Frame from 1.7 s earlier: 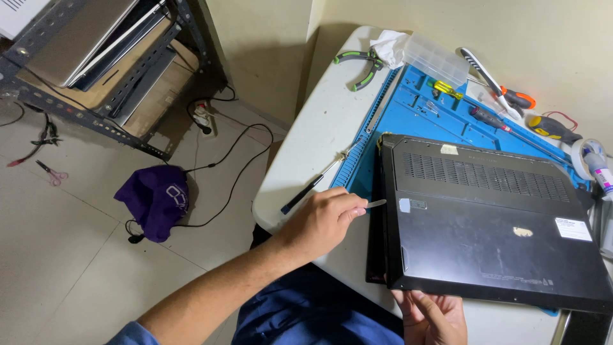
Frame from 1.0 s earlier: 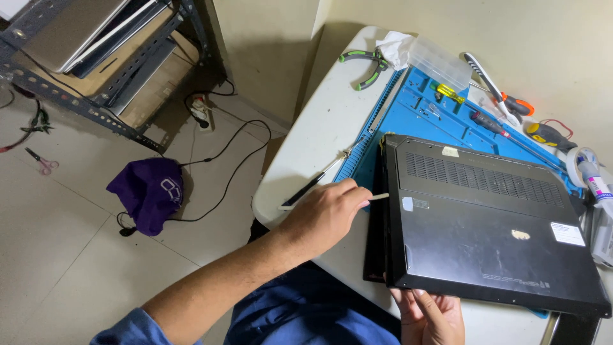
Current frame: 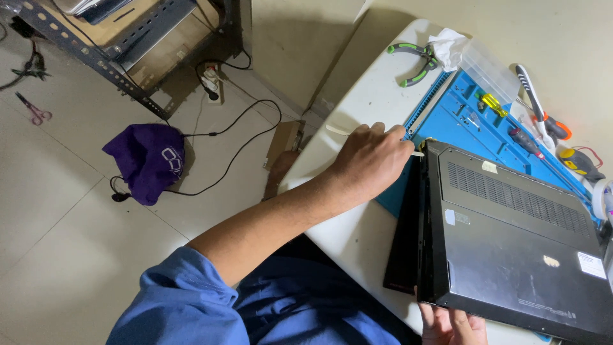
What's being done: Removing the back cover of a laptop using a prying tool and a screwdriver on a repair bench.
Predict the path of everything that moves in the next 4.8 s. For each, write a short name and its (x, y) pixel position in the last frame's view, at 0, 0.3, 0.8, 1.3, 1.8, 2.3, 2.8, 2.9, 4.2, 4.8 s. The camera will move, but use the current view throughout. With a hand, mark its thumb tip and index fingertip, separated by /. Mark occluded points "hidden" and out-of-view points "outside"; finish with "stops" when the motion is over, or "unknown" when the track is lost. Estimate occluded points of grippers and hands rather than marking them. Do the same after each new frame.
black laptop: (512, 240) (513, 239) (511, 238) (513, 239) (511, 240) (518, 244) (507, 246) (509, 247) (523, 252) (480, 232)
metal prying tool: (375, 142) (377, 138) (382, 166) (387, 163) (374, 165) (412, 170) (402, 185) (405, 183) (398, 276) (370, 235)
left hand: (384, 145)/(387, 164) (389, 144)/(394, 160) (392, 161)/(403, 169) (388, 160)/(397, 169) (386, 161)/(395, 172) (446, 184)/(421, 186) (439, 191)/(417, 184) (439, 191)/(416, 185) (424, 264)/(427, 260) (386, 233)/(389, 217)
right hand: (453, 300)/(461, 281) (453, 301)/(460, 282) (449, 301)/(443, 300) (450, 299)/(449, 309) (445, 296)/(453, 270) (419, 290)/(420, 284) (398, 280)/(399, 276) (398, 280)/(402, 284) (425, 281)/(419, 277) outside/(463, 328)

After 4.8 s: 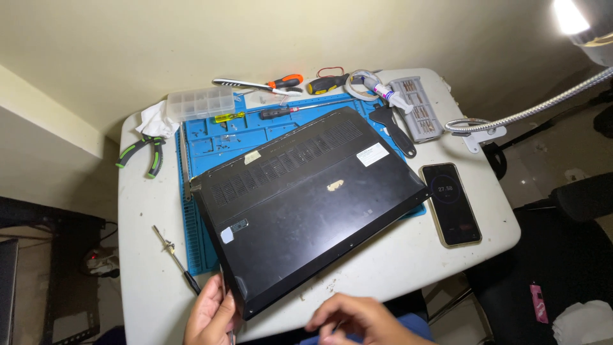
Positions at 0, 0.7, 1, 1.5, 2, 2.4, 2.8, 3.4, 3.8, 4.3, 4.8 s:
black laptop: (306, 203) (279, 182) (281, 182) (280, 182) (281, 183) (291, 184) (306, 182) (307, 194) (298, 201) (299, 206) (300, 208)
metal prying tool: (227, 302) (165, 257) (164, 257) (167, 260) (170, 261) (170, 248) (170, 189) (174, 168) (163, 206) (158, 215) (162, 216)
long screwdriver with red and black handle: (293, 109) (293, 109) (293, 109) (293, 109) (293, 109) (293, 109) (293, 109) (293, 109) (293, 109) (297, 106) (287, 71)
left hand: (234, 289)/(238, 267) (167, 232)/(173, 221) (166, 233)/(173, 222) (170, 236)/(172, 222) (170, 238)/(175, 218) (172, 225)/(176, 206) (178, 165)/(187, 152) (188, 155)/(200, 145) (177, 187)/(187, 173) (172, 198)/(183, 183) (177, 198)/(187, 183)
right hand: (325, 331)/(315, 311) (379, 222)/(392, 185) (378, 218)/(396, 187) (387, 218)/(393, 196) (367, 139)/(353, 145) (383, 155)/(369, 162) (406, 193)/(393, 190) (395, 220)/(389, 212) (404, 157)/(410, 159) (317, 100)/(310, 99) (323, 76)/(304, 66)

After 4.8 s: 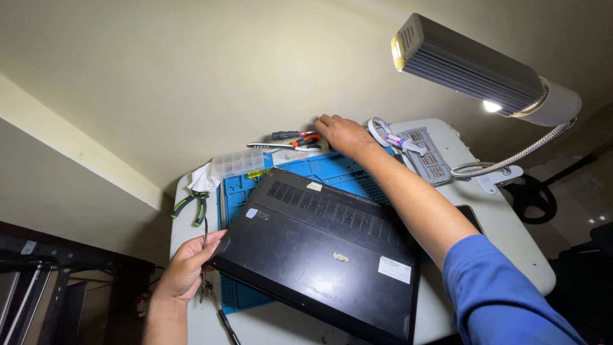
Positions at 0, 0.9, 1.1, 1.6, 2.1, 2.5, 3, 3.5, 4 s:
black laptop: (321, 251) (323, 246) (323, 237) (323, 230) (325, 229) (324, 231) (322, 232) (318, 240) (314, 242)
metal prying tool: (204, 259) (208, 239) (217, 219) (226, 231) (228, 227) (233, 231) (249, 304) (295, 330) (301, 322)
left hand: (217, 243)/(225, 231) (224, 221)/(235, 213) (229, 196)/(239, 190) (231, 195)/(230, 201) (230, 194)/(226, 200) (220, 187)/(232, 196) (233, 287)/(253, 283) (289, 303)/(286, 283) (292, 292)/(283, 275)
right hand: (337, 135)/(321, 128) (349, 190)/(345, 182) (395, 248)/(389, 221) (429, 271)/(405, 265) (421, 253)/(379, 242) (419, 255)/(380, 242) (414, 256)/(371, 243) (403, 270)/(366, 254) (378, 296)/(352, 290)

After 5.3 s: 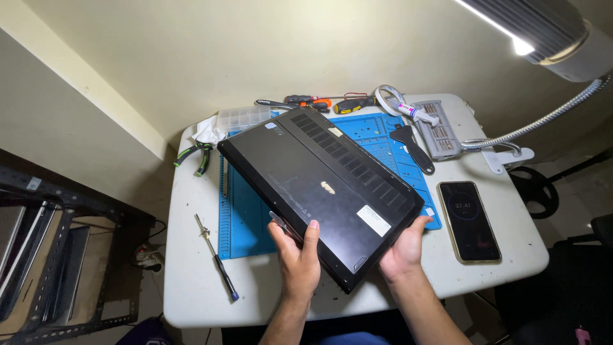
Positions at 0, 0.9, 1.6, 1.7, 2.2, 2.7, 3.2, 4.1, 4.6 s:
black laptop: (321, 190) (356, 211) (348, 196) (345, 197) (345, 196) (341, 200) (341, 201) (335, 202) (335, 202)
metal prying tool: (289, 235) (293, 240) (268, 218) (249, 230) (190, 320) (201, 309) (206, 304) (245, 307) (260, 304)
left hand: (311, 223)/(298, 222) (315, 240)/(301, 216) (278, 211)/(275, 199) (252, 225)/(255, 205) (232, 293)/(239, 286) (264, 279)/(252, 287) (266, 278)/(254, 286) (262, 284)/(261, 293) (258, 299)/(266, 281)
right hand: (432, 213)/(382, 192) (455, 274)/(420, 235) (360, 258)/(358, 225) (347, 265)/(352, 228) (342, 272)/(348, 236) (328, 278)/(320, 260) (324, 281)/(317, 261) (319, 280)/(313, 268) (317, 282)/(316, 256)

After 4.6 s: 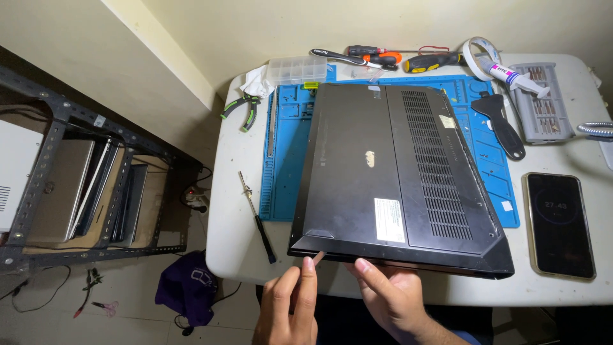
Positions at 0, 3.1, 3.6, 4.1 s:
black laptop: (393, 179) hidden hidden (435, 188)
metal prying tool: (299, 283) (398, 252) (475, 277) (450, 304)
left hand: (297, 276)/(308, 259) (454, 293)/(425, 300) (477, 304)/(456, 307) (459, 325)/(438, 328)

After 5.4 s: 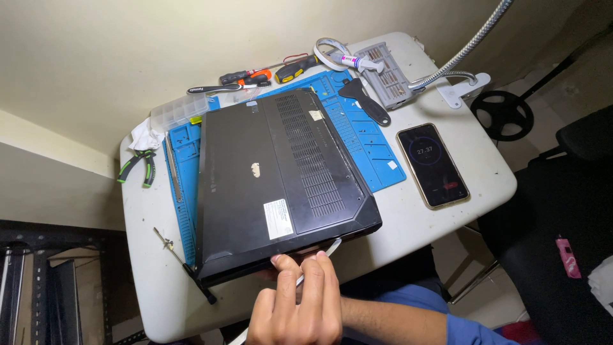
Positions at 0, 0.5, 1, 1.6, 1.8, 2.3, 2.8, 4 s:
black laptop: hidden hidden (274, 186) (276, 187) (274, 188) (274, 188) (277, 188) (289, 183)
metal prying tool: (292, 287) (302, 281) (332, 274) (207, 238) (202, 240) (202, 242) (205, 244) (229, 244)
left hand: (305, 254)/(313, 266) (322, 251)/(332, 260) (345, 248)/(347, 242) (219, 226)/(218, 230) (218, 224)/(216, 213) (216, 223)/(210, 215) (218, 227)/(212, 216) (243, 232)/(238, 225)

